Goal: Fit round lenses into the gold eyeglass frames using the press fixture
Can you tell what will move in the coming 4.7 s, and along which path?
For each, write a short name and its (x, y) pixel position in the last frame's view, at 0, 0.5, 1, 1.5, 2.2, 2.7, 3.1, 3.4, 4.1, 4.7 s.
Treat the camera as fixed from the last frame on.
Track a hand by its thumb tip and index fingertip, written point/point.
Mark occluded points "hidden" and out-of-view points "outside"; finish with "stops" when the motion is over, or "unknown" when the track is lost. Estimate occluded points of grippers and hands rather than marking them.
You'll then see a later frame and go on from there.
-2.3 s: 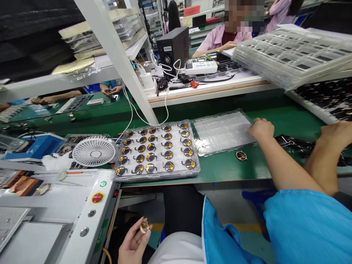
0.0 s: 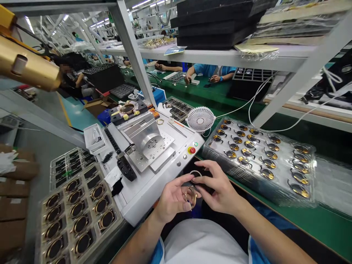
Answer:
gold ring frame: (189, 197) (174, 206) (167, 202) (191, 199) (194, 196) (184, 186) (184, 190) (184, 190) (184, 192) (176, 193)
round black lens with ribbon cable: (195, 176) (187, 183) (172, 178) (178, 167) (193, 173) (196, 183) (185, 190) (183, 190) (183, 192) (176, 193)
left hand: (190, 210)/(193, 177) (169, 215)/(181, 183) (165, 210)/(169, 178) (195, 210)/(185, 177) (191, 200)/(193, 180) (184, 197)/(181, 178) (187, 202)/(180, 181) (186, 203)/(178, 182) (187, 204)/(177, 184) (181, 203)/(172, 185)
right hand: (200, 185)/(193, 179) (189, 182)/(183, 188) (172, 147)/(176, 148) (179, 173)/(177, 167) (195, 167)/(191, 170) (193, 183)/(196, 185) (184, 192)/(192, 186) (182, 192)/(190, 185) (181, 193)/(187, 184) (170, 194)/(181, 190)

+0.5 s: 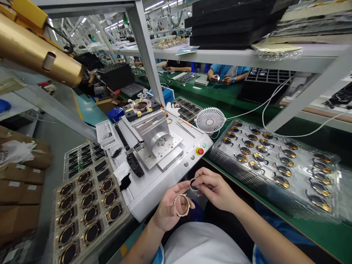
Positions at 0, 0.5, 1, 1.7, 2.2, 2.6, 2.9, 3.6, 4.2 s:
gold ring frame: (181, 205) (174, 201) (198, 200) (201, 198) (193, 186) (192, 190) (191, 191) (191, 193) (183, 193)
round black lens with ribbon cable: (194, 184) (179, 178) (186, 167) (200, 174) (205, 185) (193, 190) (191, 191) (191, 193) (183, 193)
left hand: (176, 214)/(188, 183) (172, 209)/(176, 178) (201, 212)/(193, 177) (197, 202)/(201, 181) (192, 198)/(189, 178) (195, 203)/(187, 181) (194, 204)/(186, 182) (194, 205)/(185, 184) (187, 203)/(179, 185)
right hand: (197, 183)/(191, 189) (180, 147)/(183, 148) (187, 173)/(185, 167) (204, 168)/(199, 171) (202, 184)/(205, 186) (192, 193)/(200, 188) (190, 192)/(198, 186) (189, 193)/(195, 185) (178, 193)/(188, 190)

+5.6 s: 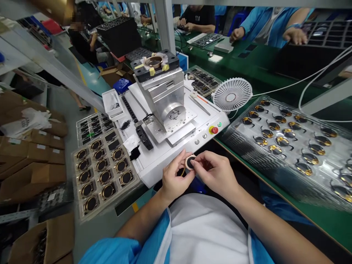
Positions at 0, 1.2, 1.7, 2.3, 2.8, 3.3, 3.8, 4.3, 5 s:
gold ring frame: (153, 62) (153, 62) (153, 62) (152, 63) (164, 36) (222, 130) (213, 141) (208, 165) (197, 166)
gold ring frame: hidden hidden (91, 152) (102, 109) (148, 63) (153, 58) (155, 35) (155, 35) hidden
left hand: (194, 169)/(185, 149) (184, 183)/(185, 176) (103, 149)/(99, 146) (110, 122)/(116, 124) (148, 63)/(150, 73) (171, 98)/(160, 72) (167, 140)/(164, 119) (210, 171)/(209, 157) (199, 171)/(196, 158)

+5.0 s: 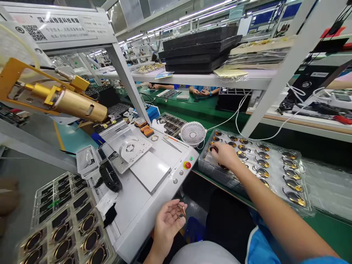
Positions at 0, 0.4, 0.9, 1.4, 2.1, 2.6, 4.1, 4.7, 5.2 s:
gold ring frame: (180, 211) (189, 221) (176, 220) (184, 226) (191, 222) (185, 216) (174, 212) (165, 207) (167, 205)
round black lens with ribbon cable: (213, 149) (191, 192) (174, 195) (170, 191) (184, 190) (185, 194) (175, 208) (161, 206) (162, 206)
left hand: (182, 217)/(178, 202) (189, 238)/(190, 195) (176, 231)/(176, 196) (188, 237)/(171, 196) (196, 233)/(190, 199) (190, 227)/(178, 193) (178, 223)/(168, 203) (166, 215)/(159, 201) (173, 213)/(154, 192)
right hand: (213, 151)/(210, 149) (196, 192)/(192, 195) (175, 171)/(179, 173) (172, 181)/(176, 182) (183, 193)/(184, 192) (185, 194)/(189, 196) (169, 214)/(179, 205) (163, 185)/(173, 181) (165, 191)/(173, 193)

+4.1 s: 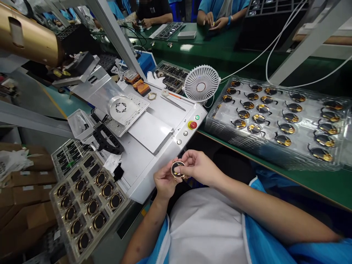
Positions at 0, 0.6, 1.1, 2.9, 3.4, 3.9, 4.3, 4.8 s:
gold ring frame: (178, 169) (167, 166) (169, 165) hidden hidden hidden hidden hidden
round black lens with ribbon cable: (178, 169) (166, 166) (169, 165) hidden hidden hidden hidden hidden
gold ring frame: hidden hidden hidden (90, 80) (90, 80) (90, 80) (89, 74) (161, 80)
gold ring frame: hidden hidden hidden hidden (74, 193) (72, 178) (27, 142) (92, 82)
left hand: (182, 179)/(171, 163) (169, 174)/(161, 161) (176, 171)/(154, 154) (186, 172)/(186, 166) (85, 197)/(86, 187) (79, 182)/(80, 184) (35, 155)/(43, 159) (95, 86)/(102, 90)
right hand: (172, 173)/(182, 164) (164, 147)/(175, 142) (166, 153)/(176, 154) unknown

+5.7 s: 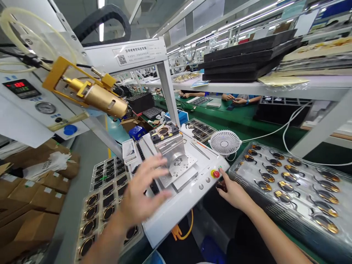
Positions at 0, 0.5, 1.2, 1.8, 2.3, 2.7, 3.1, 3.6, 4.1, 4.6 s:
gold ring frame: (221, 186) (214, 225) (206, 222) (214, 236) (206, 237) (199, 223) (199, 231) (210, 230) (207, 226) (199, 214)
round black lens with ribbon cable: hidden (253, 157) (252, 158) (219, 204) (212, 205) (203, 198) (191, 193) (205, 193) (209, 197) (200, 211)
left hand: (174, 190)/(173, 172) (213, 232)/(210, 213) (208, 230)/(203, 213) (214, 259)/(213, 209) (206, 258)/(206, 207) (198, 234)/(200, 202) (207, 246)/(190, 199) (220, 255)/(207, 209) (212, 243)/(203, 207) (202, 232)/(195, 206)
right hand: (219, 187)/(219, 169) (211, 245)/(209, 211) (250, 157)/(248, 155) (217, 203)/(213, 196) (216, 207)/(207, 209) (203, 182)/(204, 185) (198, 179)/(201, 180) (204, 193)/(203, 195) (206, 198)/(207, 198) (197, 217)/(207, 214)

